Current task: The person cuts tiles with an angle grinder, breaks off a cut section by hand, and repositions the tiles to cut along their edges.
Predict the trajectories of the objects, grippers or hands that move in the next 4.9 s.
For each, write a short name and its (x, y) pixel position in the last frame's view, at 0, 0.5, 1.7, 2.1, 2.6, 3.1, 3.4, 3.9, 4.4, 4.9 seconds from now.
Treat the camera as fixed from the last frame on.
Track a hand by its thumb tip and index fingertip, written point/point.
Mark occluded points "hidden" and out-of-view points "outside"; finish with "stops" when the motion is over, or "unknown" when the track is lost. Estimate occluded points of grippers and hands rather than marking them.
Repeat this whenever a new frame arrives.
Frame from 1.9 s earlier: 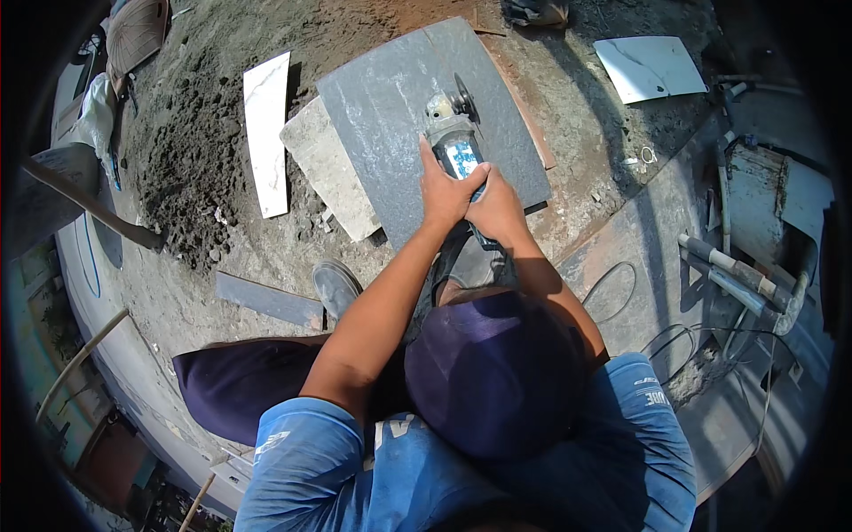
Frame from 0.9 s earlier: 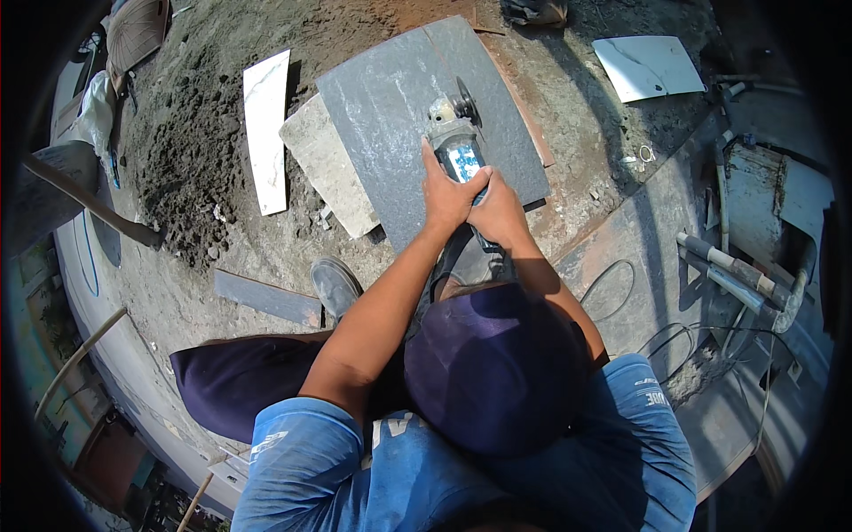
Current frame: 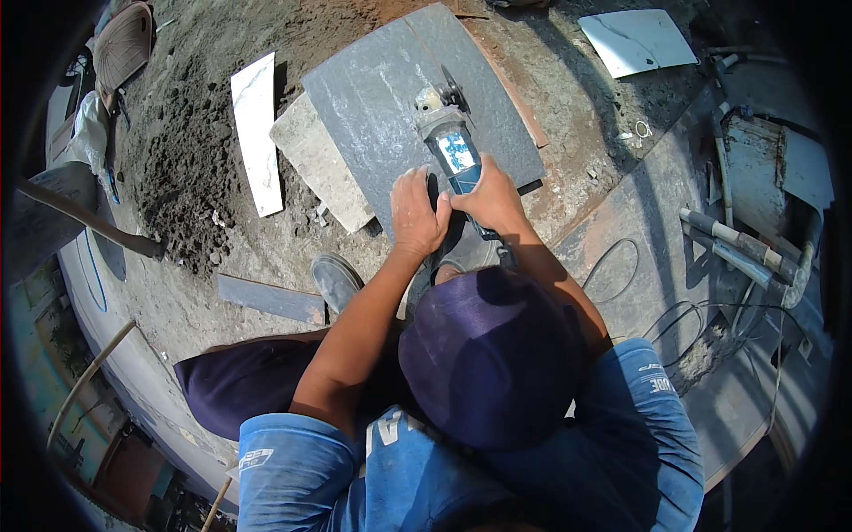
blue angle grinder: (450, 140) (455, 142) (457, 149) (460, 151) (462, 155) (466, 160) (467, 162) (470, 167) (470, 171) (473, 176)
left hand: (445, 193)/(418, 162) (440, 225)/(430, 173) (440, 223)/(427, 172) unknown
right hand: (454, 198)/(479, 165) (459, 201)/(484, 163) (463, 211)/(485, 175) (465, 213)/(487, 177) (467, 219)/(490, 183) (470, 223)/(492, 187) (473, 225)/(495, 187) (476, 229)/(496, 192) (478, 235)/(498, 196) (479, 238)/(503, 196)

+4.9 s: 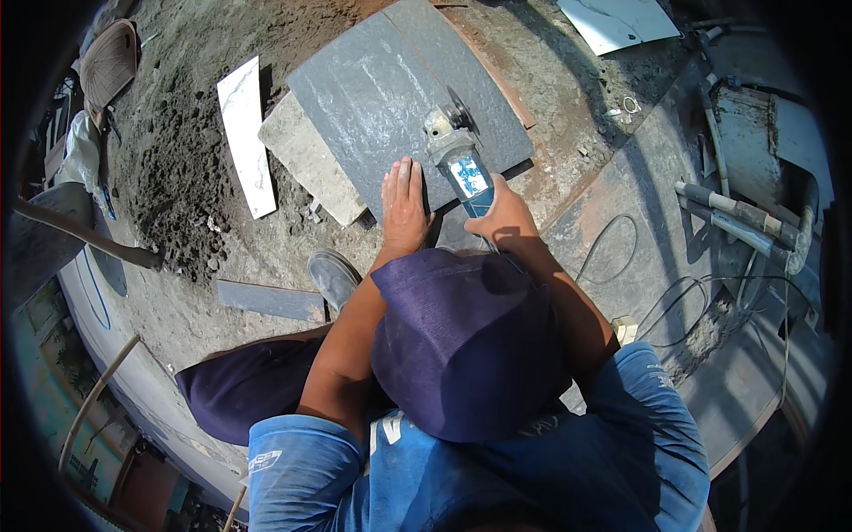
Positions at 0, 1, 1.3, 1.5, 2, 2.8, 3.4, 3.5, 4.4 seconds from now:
blue angle grinder: (459, 161) (463, 168) (465, 169) (466, 171) (467, 176) (472, 182) (476, 190) (476, 190) (481, 199)

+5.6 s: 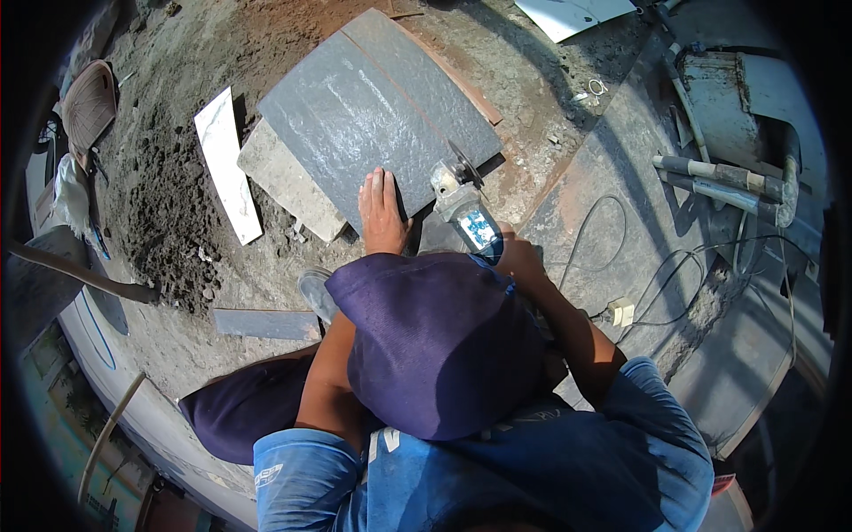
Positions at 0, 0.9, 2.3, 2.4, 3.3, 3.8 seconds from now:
blue angle grinder: (467, 213) (455, 194) (393, 116) (392, 115) (354, 76) (340, 59)
right hand: (466, 268)/(503, 225) (467, 251)/(490, 211) (410, 174)/(426, 133) (408, 172)/(425, 132) (369, 128)/(389, 92) (356, 108)/(375, 72)

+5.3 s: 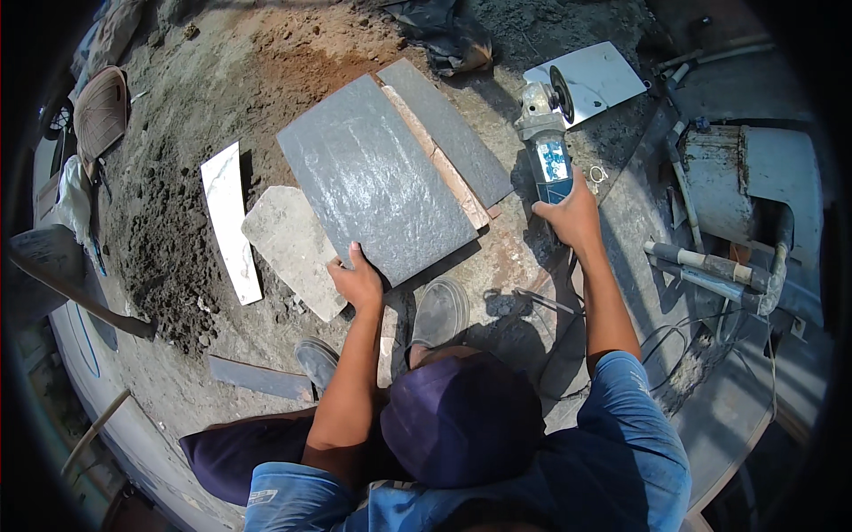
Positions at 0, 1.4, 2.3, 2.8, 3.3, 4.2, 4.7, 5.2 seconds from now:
blue angle grinder: (547, 144) (605, 214) (559, 167) (502, 143) (385, 97) (368, 92) stops
large dark gray tile: (375, 180) (324, 199) stops
narrow dark gray tile strip: (449, 130) (448, 134) (413, 155) (425, 163) (423, 182) (410, 182) stops
left hand: (354, 242)/(339, 258) (434, 140)/(450, 129) (412, 143)/(380, 133) (432, 175)/(393, 152) (427, 217)/(393, 151) stops
right hand: (539, 206)/(563, 170) (569, 255)/(596, 236) (532, 221)/(557, 190) (488, 201)/(515, 169) (392, 147)/(416, 121) (374, 144)/(394, 116) stops

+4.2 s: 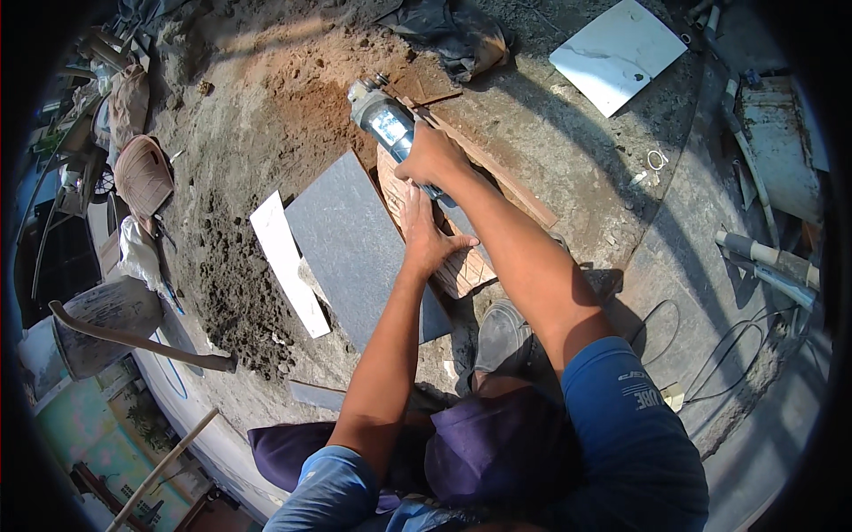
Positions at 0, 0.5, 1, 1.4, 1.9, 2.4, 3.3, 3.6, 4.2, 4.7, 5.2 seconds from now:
blue angle grinder: (385, 122) (387, 124) (386, 124) (387, 124) (393, 128) (396, 131) (398, 136) (402, 138) (413, 147) (423, 159) (431, 172)
narrow dark gray tile strip: (450, 210) (456, 215) (455, 215) (455, 216) (456, 215) (456, 216) (456, 218) (456, 218) (457, 222) (448, 193) (443, 188)
left hand: (474, 239)/(422, 182) (477, 238)/(428, 183) (478, 237)/(429, 181) (476, 238)/(427, 181) (477, 237)/(434, 183) (476, 237)/(434, 190) (476, 238)/(435, 182) (474, 239)/(436, 183) (468, 235)/(441, 191) (464, 235)/(427, 174) (458, 230)/(422, 174)
right hand: (405, 176)/(421, 139) (406, 174)/(427, 139) (406, 174)/(426, 141) (408, 177)/(428, 143) (413, 182)/(431, 148) (415, 190)/(431, 151) (420, 193)/(435, 156) (426, 199)/(440, 160) (433, 208)/(451, 168) (445, 220)/(459, 181) (451, 231)/(466, 193)

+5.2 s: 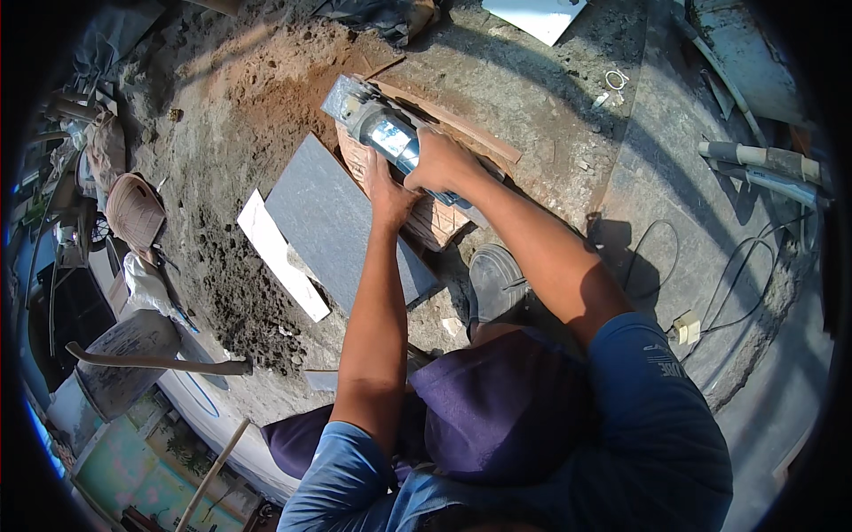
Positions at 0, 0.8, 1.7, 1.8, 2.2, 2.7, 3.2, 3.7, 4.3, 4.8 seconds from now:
blue angle grinder: (385, 134) (404, 147) (421, 160) (422, 161) (432, 168) (442, 175) (454, 185) (462, 191) (449, 170) (418, 144)
right hand: (414, 185)/(424, 148) (431, 198)/(444, 156) (451, 214)/(461, 176) (452, 215)/(463, 178) (462, 223)/(473, 179) (473, 234)/(484, 187) (482, 239)/(493, 202) (489, 250)/(502, 196) (479, 231)/(491, 184) (454, 198)/(465, 161)

